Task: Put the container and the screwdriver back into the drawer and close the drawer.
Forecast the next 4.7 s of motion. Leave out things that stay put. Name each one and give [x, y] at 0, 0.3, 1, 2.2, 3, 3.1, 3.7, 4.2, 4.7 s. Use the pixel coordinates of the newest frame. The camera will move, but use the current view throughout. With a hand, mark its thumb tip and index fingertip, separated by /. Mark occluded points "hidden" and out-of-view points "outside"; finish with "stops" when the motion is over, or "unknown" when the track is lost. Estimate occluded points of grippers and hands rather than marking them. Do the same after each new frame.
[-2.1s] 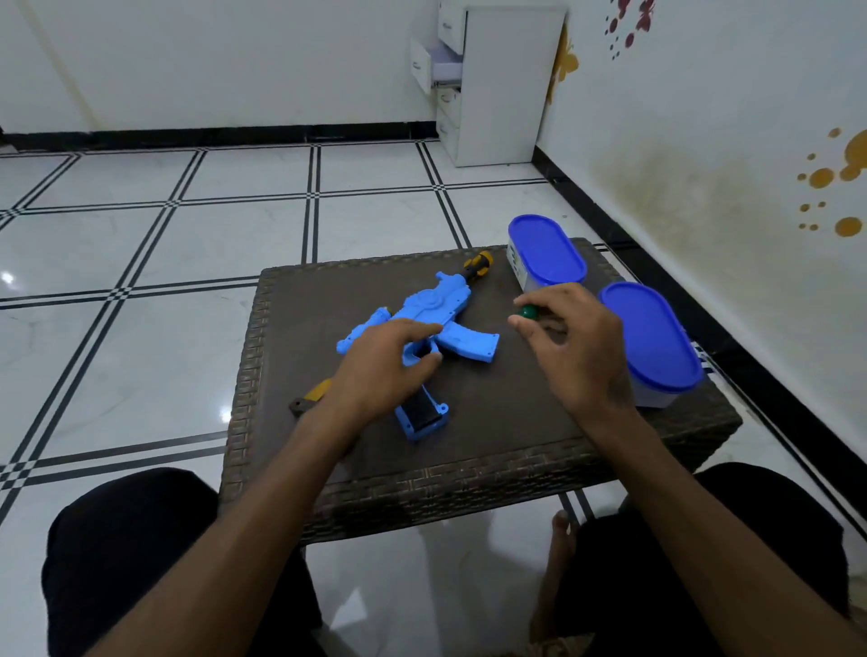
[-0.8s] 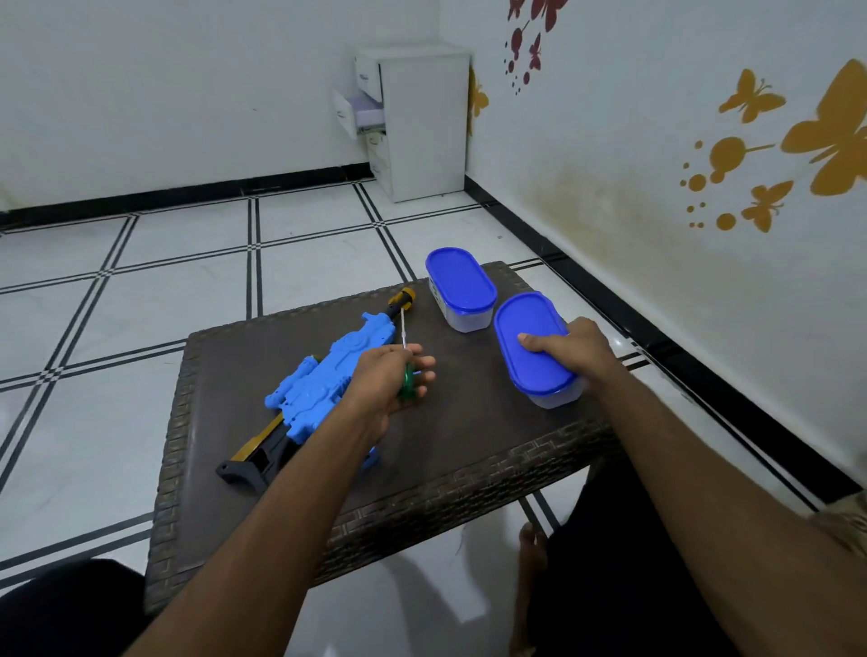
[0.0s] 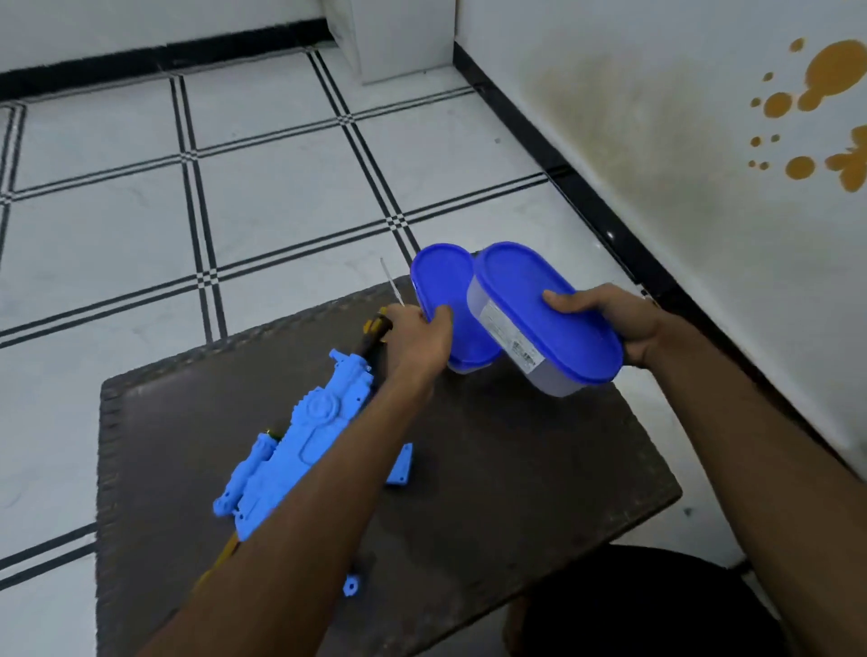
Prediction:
green-handled screwdriver: [397, 291] [399, 316] [421, 334] hidden hidden hidden outside outside outside
oval container with blue lid: [545, 318] [565, 348] [594, 390] hidden hidden hidden outside outside outside
oval container with blue lid: [450, 301] [471, 331] [492, 355] hidden hidden hidden outside outside outside
left hand: [440, 308]/[425, 316] [450, 326]/[425, 342] [487, 357]/[447, 363] unknown
right hand: [542, 308]/[525, 324] [574, 336]/[542, 358] [617, 364]/[561, 397] unknown

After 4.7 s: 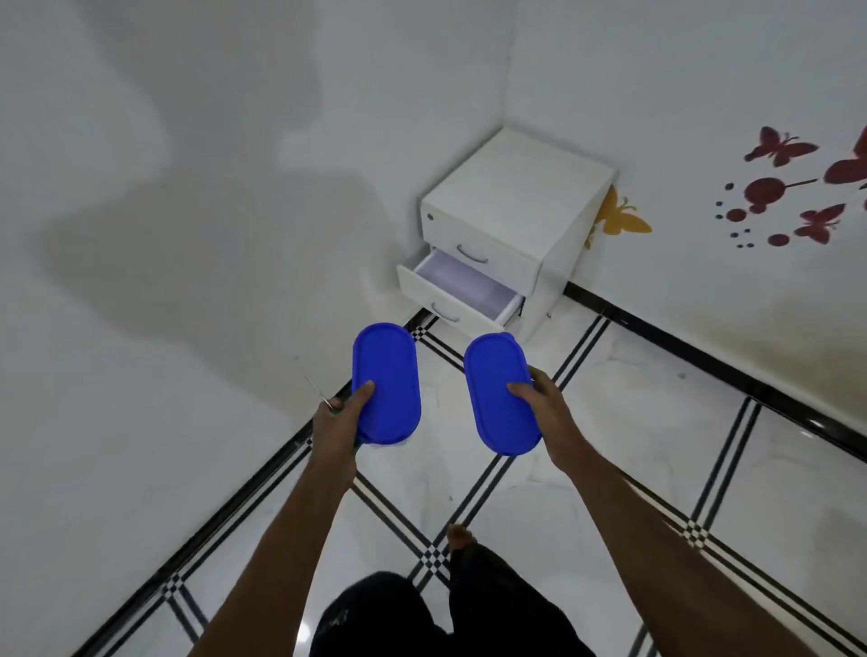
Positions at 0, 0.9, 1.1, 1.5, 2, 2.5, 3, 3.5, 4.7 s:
green-handled screwdriver: [329, 404] [362, 278] [370, 282] [366, 284] [367, 285] [416, 279] [420, 284] stops
oval container with blue lid: [501, 393] [444, 319] [451, 323] [435, 338] [424, 345] [462, 303] [462, 312] [462, 305] [459, 304]
oval container with blue lid: [386, 383] [390, 283] [398, 287] [392, 289] [394, 290] [441, 290] [440, 300] [436, 302] [432, 291]
white drawer with metal handle: [461, 290] [457, 285] [460, 285] [450, 291] [442, 291] [446, 298] stops
left hand: [375, 383]/[352, 411] [382, 283]/[371, 289] [391, 286]/[381, 294] [385, 287]/[376, 296] [387, 290]/[378, 296] [438, 284]/[427, 290] [436, 298]/[428, 299] [432, 293]/[421, 294] [395, 314]/[397, 317]
right hand: [506, 384]/[511, 370] [445, 317]/[461, 306] [453, 321]/[466, 312] [436, 336]/[451, 329] [427, 343]/[440, 335] [471, 304]/[485, 305] [470, 321]/[488, 309] [465, 313]/[480, 296] [405, 347]/[418, 353]

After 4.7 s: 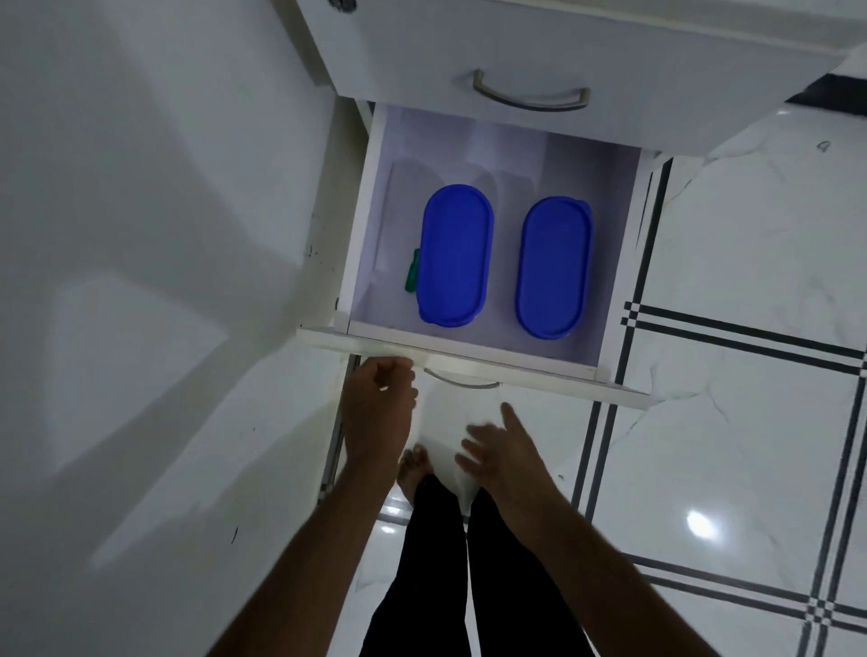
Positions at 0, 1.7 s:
white drawer with metal handle: [490, 251] [512, 165]
left hand: [402, 364]/[410, 368] [461, 191]/[451, 146]
right hand: [465, 424]/[486, 401] [547, 221]/[582, 181]

